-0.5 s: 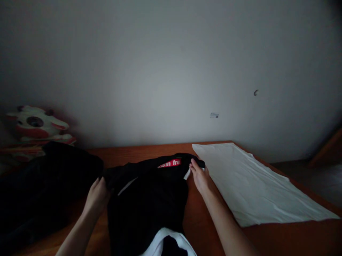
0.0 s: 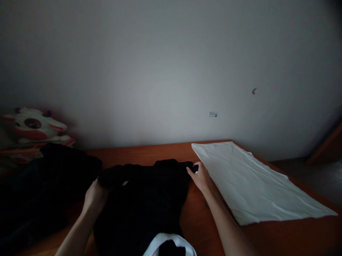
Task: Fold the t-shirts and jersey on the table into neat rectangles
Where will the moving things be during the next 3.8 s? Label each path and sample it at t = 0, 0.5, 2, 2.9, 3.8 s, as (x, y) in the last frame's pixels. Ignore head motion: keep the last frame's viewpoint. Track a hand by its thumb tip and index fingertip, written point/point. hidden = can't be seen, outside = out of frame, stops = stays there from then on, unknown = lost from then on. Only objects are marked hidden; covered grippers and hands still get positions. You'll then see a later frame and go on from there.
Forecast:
black t-shirt with white trim and red logo: (145, 206) (145, 208) (147, 206) (152, 199) (150, 199)
right hand: (189, 166)/(194, 165) (205, 164)/(206, 161) (192, 162)/(189, 159) (184, 170)/(183, 172) (200, 167)/(200, 166)

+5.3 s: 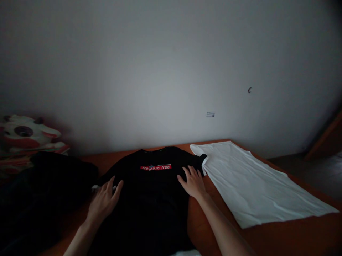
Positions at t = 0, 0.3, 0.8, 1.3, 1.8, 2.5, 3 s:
black t-shirt with white trim and red logo: (150, 201) (149, 199) (152, 198) (151, 198) (150, 200) (151, 196) (159, 198)
left hand: (116, 191)/(120, 182) (110, 181)/(114, 175) (118, 201)/(117, 196) outside/(146, 221) outside/(147, 235) (126, 224)/(127, 213) (122, 237)/(135, 214)
right hand: (179, 175)/(183, 167) (180, 173)/(183, 164) (187, 169)/(187, 171) (186, 204)/(194, 214) (198, 231)/(195, 223) (196, 255)/(186, 218) (212, 225)/(208, 200)

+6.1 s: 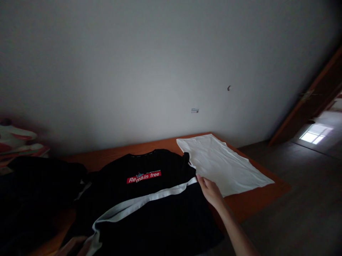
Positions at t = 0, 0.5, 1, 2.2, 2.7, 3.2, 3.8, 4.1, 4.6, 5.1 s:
black t-shirt with white trim and red logo: (147, 199) (147, 199) (145, 201) (137, 193) (134, 192) (129, 195) stops
right hand: (197, 176)/(196, 184) (194, 186)/(196, 186) (172, 211)/(169, 211) (177, 184)/(172, 179) (187, 187)/(177, 180) (183, 188)/(179, 187) (184, 182)/(181, 179) (186, 183)/(181, 178) (181, 183)/(180, 178) (180, 178)/(179, 175)

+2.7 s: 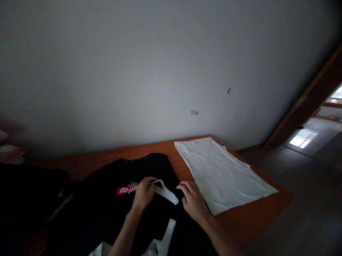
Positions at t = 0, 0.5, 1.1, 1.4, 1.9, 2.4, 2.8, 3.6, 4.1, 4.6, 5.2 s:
black t-shirt with white trim and red logo: (126, 206) (120, 210) (123, 208) (123, 209) (123, 208) (122, 208) (122, 207) (123, 210) (138, 210) (139, 208) (138, 205)
left hand: (155, 185)/(157, 179) (150, 180)/(151, 182) (154, 198)/(161, 190) (157, 196)/(161, 194) (149, 183)/(149, 179) (148, 185)/(149, 181) (151, 184)/(150, 179) (148, 186)/(152, 181) (142, 183)/(134, 177) (102, 189)/(101, 182) (78, 204)/(72, 208)
right hand: (188, 199)/(176, 190) (184, 200)/(179, 199) (184, 193)/(181, 189) (186, 193)/(181, 188) (180, 193)/(180, 187) (180, 187)/(179, 184) (172, 164)/(162, 159) (165, 161)/(164, 157) (156, 177)/(160, 166) (163, 169)/(164, 162) (163, 173)/(166, 179)

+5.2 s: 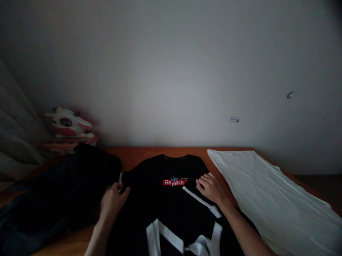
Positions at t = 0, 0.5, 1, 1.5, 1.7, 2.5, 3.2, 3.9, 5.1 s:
black t-shirt with white trim and red logo: (172, 205) (170, 207) (174, 209) (176, 211) (177, 211) (177, 212) (177, 213) (177, 217) (182, 214)
left hand: (128, 186)/(123, 188) (124, 184)/(122, 178) (146, 192)/(150, 191) (153, 204)/(154, 194) (149, 191)/(150, 189) (153, 209)/(155, 192) (140, 211)/(151, 193) (141, 205)/(148, 186) (146, 186)/(147, 176)
right hand: (198, 179)/(201, 187) (164, 197)/(163, 201) (166, 194)/(166, 185) (165, 198)/(162, 199) (166, 197)/(163, 192) (167, 180)/(166, 173) (169, 183)/(171, 175) (163, 194)/(162, 183) (157, 206)/(157, 203)

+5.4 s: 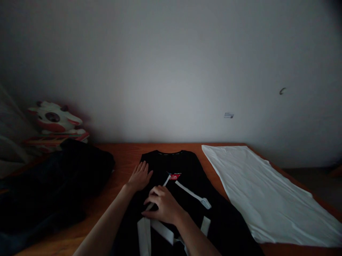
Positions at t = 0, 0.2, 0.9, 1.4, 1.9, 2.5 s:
black t-shirt with white trim and red logo: (176, 202) (176, 199) (181, 201) (172, 208) (172, 206) (173, 209)
left hand: (151, 171)/(150, 165) (152, 167)/(146, 162) (160, 176)/(159, 168) (163, 184)/(161, 172) (163, 183)/(161, 172) (155, 174)/(158, 174)
right hand: (141, 218)/(144, 205) (142, 215)/(143, 204) (154, 190)/(156, 202) (171, 178)/(163, 176) (177, 174)/(172, 172) (191, 189)/(188, 181)

